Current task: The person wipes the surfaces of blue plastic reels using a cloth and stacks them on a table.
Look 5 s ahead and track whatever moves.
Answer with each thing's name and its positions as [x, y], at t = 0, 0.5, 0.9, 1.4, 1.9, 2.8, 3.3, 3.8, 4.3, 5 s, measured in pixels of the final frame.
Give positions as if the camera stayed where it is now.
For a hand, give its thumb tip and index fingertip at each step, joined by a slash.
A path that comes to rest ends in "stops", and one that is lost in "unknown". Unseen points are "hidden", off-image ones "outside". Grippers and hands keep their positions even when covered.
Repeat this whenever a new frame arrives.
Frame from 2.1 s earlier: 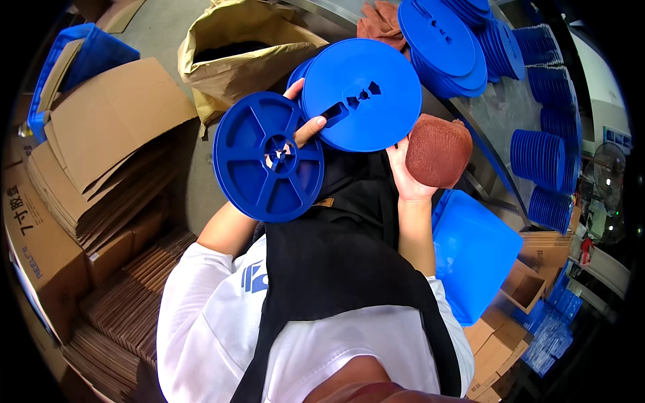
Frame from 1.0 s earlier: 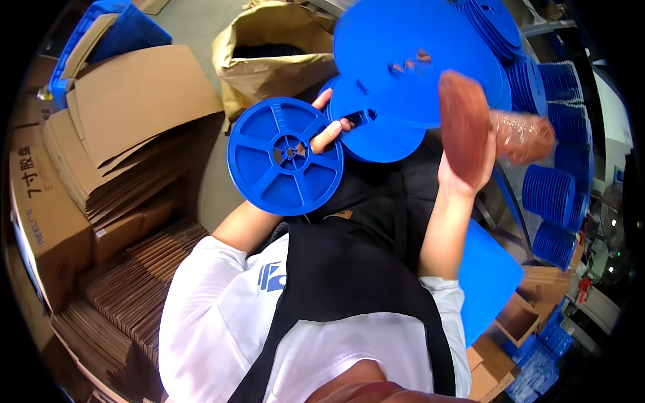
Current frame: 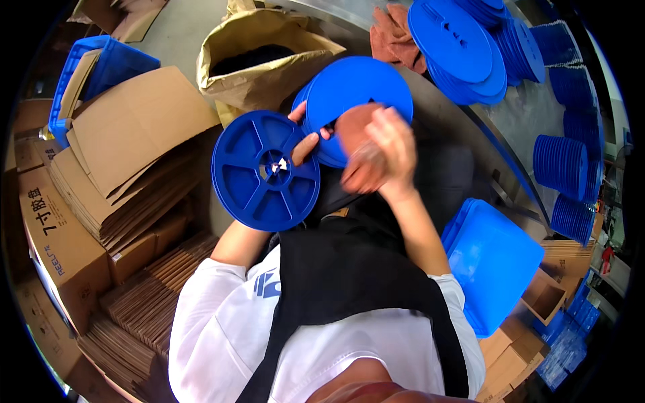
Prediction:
reddish-brown cloth wiping pad: [361, 144] [313, 156] [430, 108] [326, 174] [344, 159] [323, 109] [428, 126] [340, 167] [334, 150] [387, 134]
stack of blue plastic reels: [331, 126] [337, 108] [332, 123] [311, 135] [306, 136] [310, 151] [319, 145] [306, 143] [297, 141] [301, 152]
left hand: [320, 134]/[311, 100] [312, 147]/[313, 115] [321, 134]/[314, 101] [339, 130]/[327, 93] [337, 131]/[325, 95] [325, 142]/[319, 105] [324, 138]/[321, 107] [333, 140]/[328, 110] [321, 140]/[316, 112] [319, 143]/[314, 117]
right hand: [370, 140]/[376, 120] [334, 152]/[322, 132] [421, 104]/[422, 97] [324, 175]/[328, 155] [352, 156]/[355, 135] [346, 122]/[345, 96] [416, 122]/[420, 115] [335, 170]/[347, 151] [342, 154]/[346, 132] [385, 136]/[400, 120]

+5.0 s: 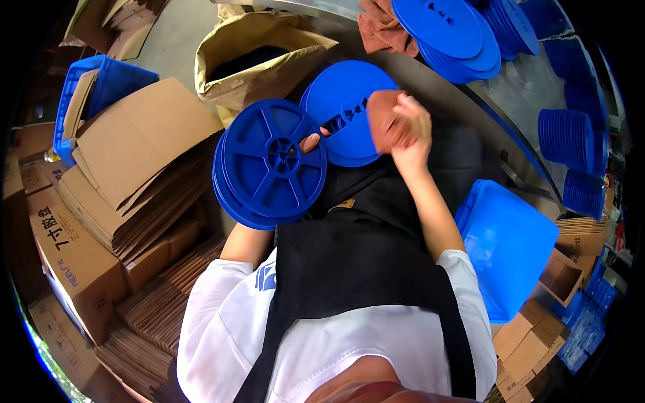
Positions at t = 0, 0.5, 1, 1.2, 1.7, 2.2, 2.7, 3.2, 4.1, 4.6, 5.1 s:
reddish-brown cloth wiping pad: [387, 121] [322, 156] [422, 92] [430, 90] [295, 194] [378, 147] [349, 151] [312, 144] [341, 128] [319, 120] [338, 139]
stack of blue plastic reels: [302, 146] [284, 152] [301, 139] [301, 136] [295, 141] [288, 147] [281, 156] [271, 159] [291, 146] [284, 152] [277, 154]
right hand: [386, 123]/[399, 105] [337, 146]/[324, 135] [409, 91]/[412, 85] [421, 89]/[418, 84] [294, 184]/[293, 165] [381, 142]/[389, 121] [362, 147]/[363, 133] [333, 134]/[320, 122] [340, 133]/[350, 111] [322, 130]/[326, 109] [354, 143]/[357, 124]

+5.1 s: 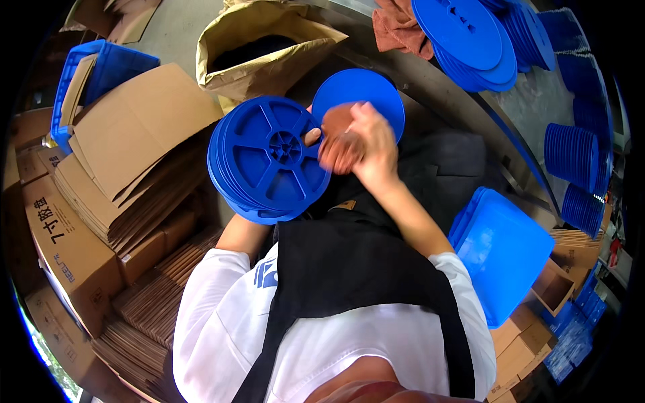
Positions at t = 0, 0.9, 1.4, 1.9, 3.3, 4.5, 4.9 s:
reddish-brown cloth wiping pad: [341, 138] [383, 128] [349, 108] [339, 119] [495, 193] [530, 132] [589, 198]
stack of blue plastic reels: [277, 154] [281, 154] [283, 144] [276, 153] [504, 97] [517, 107] [517, 107]
left hand: [314, 139]/[313, 112] [314, 136]/[316, 118] [317, 126]/[325, 108] [302, 121]/[322, 107] [493, 72]/[483, 59] outside/[418, 1] [575, 125]/[563, 111]
right hand: [357, 143]/[361, 124] [386, 126]/[390, 115] [344, 117]/[347, 97] [328, 135]/[334, 113] [505, 197]/[505, 174] [540, 150]/[537, 129] [590, 207]/[591, 196]

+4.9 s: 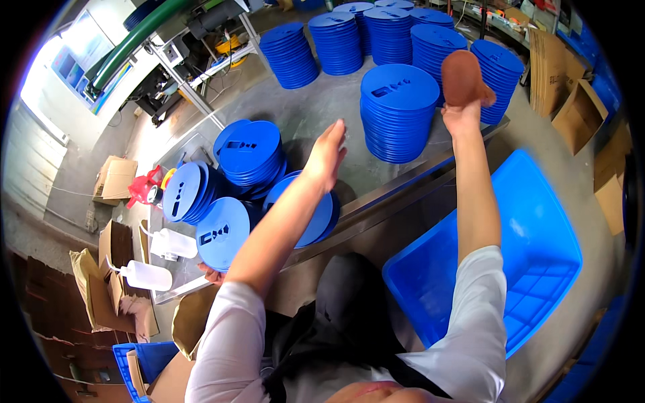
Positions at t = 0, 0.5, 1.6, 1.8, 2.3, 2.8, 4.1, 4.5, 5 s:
reddish-brown cloth wiping pad: [464, 81] [435, 74] [287, 311] [277, 313] [270, 308] [266, 338] [261, 366] [221, 346] [261, 319]
stack of blue plastic reels: [399, 95] [390, 88] [250, 334] [245, 335] [246, 334] [250, 335] [244, 333] [246, 355] [247, 344]
left hand: [337, 125]/[338, 124] [355, 93]/[360, 94] [244, 363]/[231, 336] [240, 364]/[232, 336] [245, 358]/[228, 342] [247, 357]/[234, 341] [245, 351]/[235, 326] [236, 353]/[229, 331] [247, 350]/[237, 330]
right hand: [473, 82]/[462, 74] [448, 68]/[433, 66] [292, 305]/[280, 300] [274, 310]/[270, 301] [260, 314]/[257, 287] [267, 333]/[257, 325] [258, 364]/[248, 352] [229, 351]/[212, 342] [268, 319]/[255, 309]

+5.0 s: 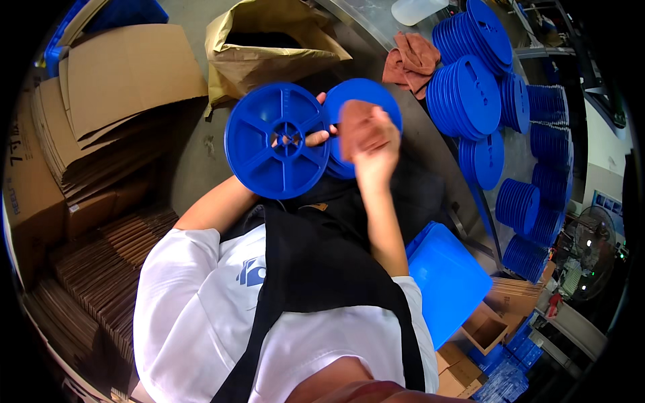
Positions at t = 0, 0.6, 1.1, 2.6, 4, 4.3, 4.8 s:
reddish-brown cloth wiping pad: [360, 129] [319, 137] [425, 137] [345, 156] [329, 157] [267, 92] [394, 126]
stack of blue plastic reels: [331, 131] [342, 127] [332, 127] [304, 142] [303, 129] [288, 148] [296, 133]
left hand: [324, 135]/[324, 100] [319, 137]/[322, 103] [325, 131]/[328, 100] [314, 136]/[316, 107] [328, 127]/[330, 101] [322, 126]/[324, 100] [314, 124]/[316, 100]
right hand: [363, 137]/[377, 121] [335, 140]/[334, 122] [418, 132]/[417, 122] [353, 154]/[361, 143] [323, 154]/[338, 140] [276, 112]/[287, 83] [381, 131]/[401, 118]

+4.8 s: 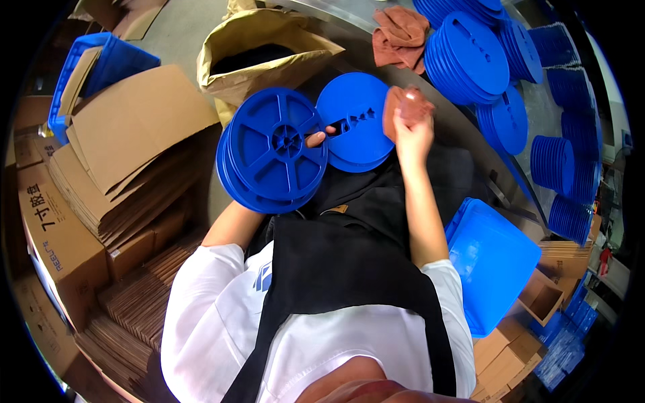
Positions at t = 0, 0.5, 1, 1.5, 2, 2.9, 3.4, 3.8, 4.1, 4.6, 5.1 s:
reddish-brown cloth wiping pad: [404, 110] [403, 98] [342, 158] [429, 121] [264, 116] [387, 136] [326, 163] [423, 122] [342, 133] [335, 142] [522, 173]
stack of blue plastic reels: [304, 141] [307, 143] [294, 148] [302, 131] [287, 163] [277, 147] [269, 151] [277, 146] [276, 139] [267, 139] [358, 11]
left hand: [319, 129]/[317, 103] [316, 132]/[315, 106] [315, 128]/[313, 104] [322, 130]/[320, 105] [325, 125]/[324, 101] [313, 132]/[312, 111] [311, 137]/[310, 116] [315, 132]/[312, 116] [320, 128]/[326, 115] [293, 115]/[318, 111] [376, 4]/[383, 11]
right hand: [392, 118]/[409, 100] [391, 104]/[403, 93] [354, 148]/[355, 141] [410, 116]/[405, 98] [278, 124]/[279, 97] [380, 136]/[390, 123] [342, 152]/[339, 144] [412, 115]/[411, 104] [330, 138]/[339, 116] [331, 149]/[335, 128] [522, 166]/[526, 163]

